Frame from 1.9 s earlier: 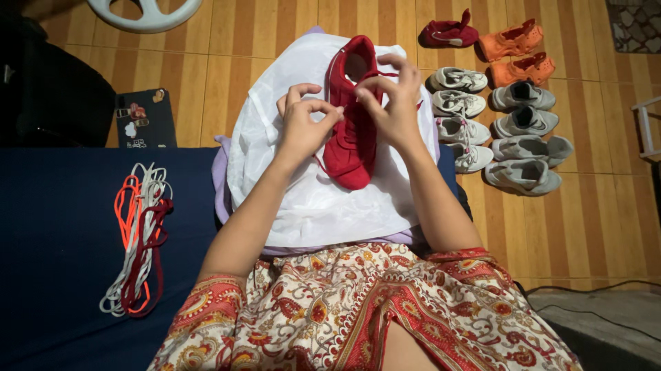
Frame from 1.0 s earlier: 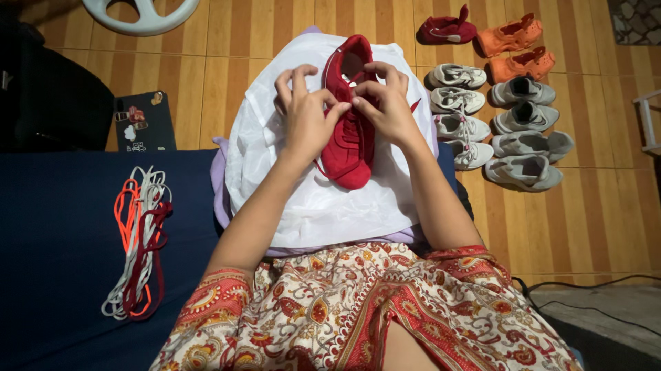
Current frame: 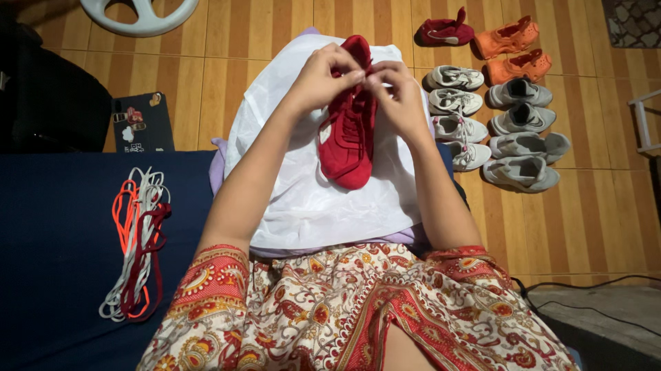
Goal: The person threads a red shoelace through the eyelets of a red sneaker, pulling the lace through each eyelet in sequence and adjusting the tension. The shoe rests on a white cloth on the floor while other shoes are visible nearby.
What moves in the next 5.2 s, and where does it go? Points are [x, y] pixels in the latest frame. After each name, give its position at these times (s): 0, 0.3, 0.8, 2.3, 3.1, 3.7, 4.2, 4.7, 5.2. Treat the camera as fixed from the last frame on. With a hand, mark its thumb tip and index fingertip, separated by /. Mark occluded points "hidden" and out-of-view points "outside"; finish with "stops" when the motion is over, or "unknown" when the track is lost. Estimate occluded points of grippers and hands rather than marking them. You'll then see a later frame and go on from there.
left hand: [361, 78]/[361, 73] [373, 67]/[370, 66] [358, 91]/[352, 86] [333, 116]/[335, 112] [351, 73]/[353, 68] [362, 75]/[357, 74] [358, 68]/[354, 68] [362, 71]/[358, 68] [362, 75]/[353, 73]
right hand: [368, 80]/[368, 83] [356, 95]/[362, 93] [380, 67]/[377, 69] [353, 94]/[365, 94] [372, 75]/[373, 71] [358, 90]/[366, 85] [373, 76]/[369, 69] [361, 86]/[367, 85] [373, 74]/[375, 75]

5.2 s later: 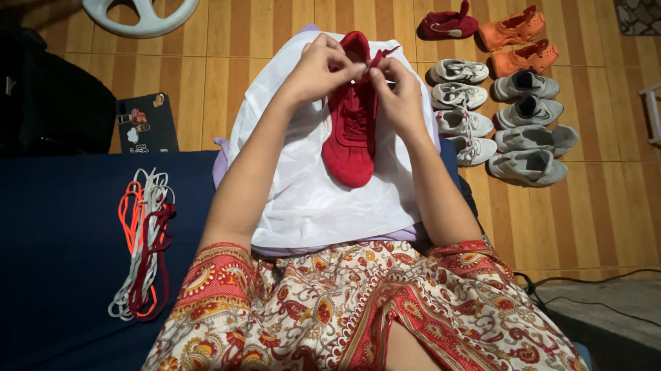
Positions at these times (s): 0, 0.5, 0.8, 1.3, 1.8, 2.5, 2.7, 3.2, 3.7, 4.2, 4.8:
red shoelace: [356, 98] [355, 101] [353, 102] [348, 100] [357, 102] [375, 99] [373, 100] [360, 102] [358, 103] [359, 111] [361, 118]
left hand: [360, 73]/[352, 71] [352, 68]/[349, 70] [346, 67]/[344, 70] [347, 69]/[345, 69] [345, 66]/[342, 67] [367, 104]/[362, 102] [366, 104]/[363, 98] [337, 81]/[340, 75] [339, 107]/[344, 96] [355, 101]/[356, 93] [346, 115]/[341, 112]
right hand: [372, 72]/[373, 72] [370, 81]/[370, 80] [361, 98]/[360, 88] [350, 83]/[348, 68] [380, 103]/[382, 100] [398, 103]/[404, 94] [374, 117]/[374, 108] [392, 98]/[387, 96] [372, 106]/[379, 100] [386, 116]/[389, 118] [391, 123]/[392, 123]

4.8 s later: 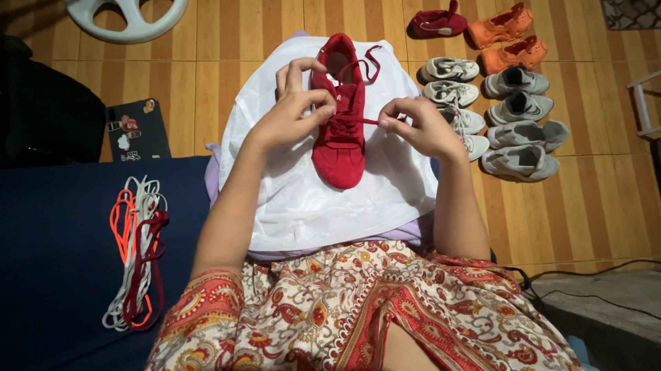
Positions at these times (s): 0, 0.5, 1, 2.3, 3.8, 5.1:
left hand: [336, 114]/[332, 111] [335, 115]/[326, 114] [353, 128]/[348, 119] [336, 149]/[330, 143] [347, 107]/[351, 99] [330, 74]/[320, 64]
right hand: [382, 121]/[383, 122] [374, 115]/[374, 118] [364, 119]/[364, 119] [463, 64]/[447, 75] [362, 110]/[364, 110] [340, 88]/[341, 77]

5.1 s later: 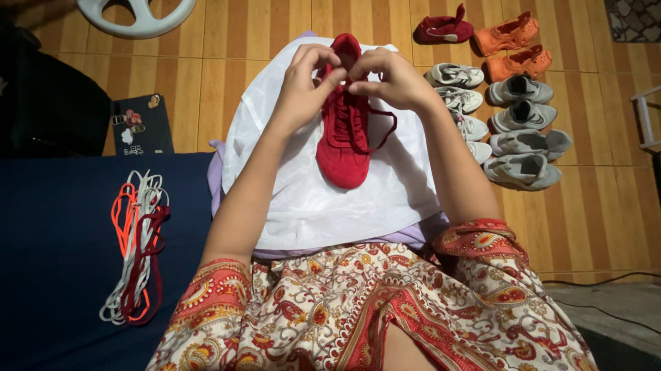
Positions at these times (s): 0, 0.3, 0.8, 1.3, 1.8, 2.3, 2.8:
red shoelace: [354, 113] [355, 113] [351, 106] [352, 111] [346, 100] [350, 106] [350, 98]
left hand: [342, 76]/[333, 66] [357, 90]/[346, 77] [346, 56]/[337, 59] [358, 94]/[348, 88] [337, 47]/[328, 48] [366, 88]/[354, 78] [359, 58]/[346, 60]
right hand: [352, 91]/[353, 80] [349, 76]/[350, 69] [357, 96]/[358, 87] [352, 70]/[355, 62] [362, 97]/[363, 89] [363, 54]/[363, 47] [367, 73]/[366, 72]

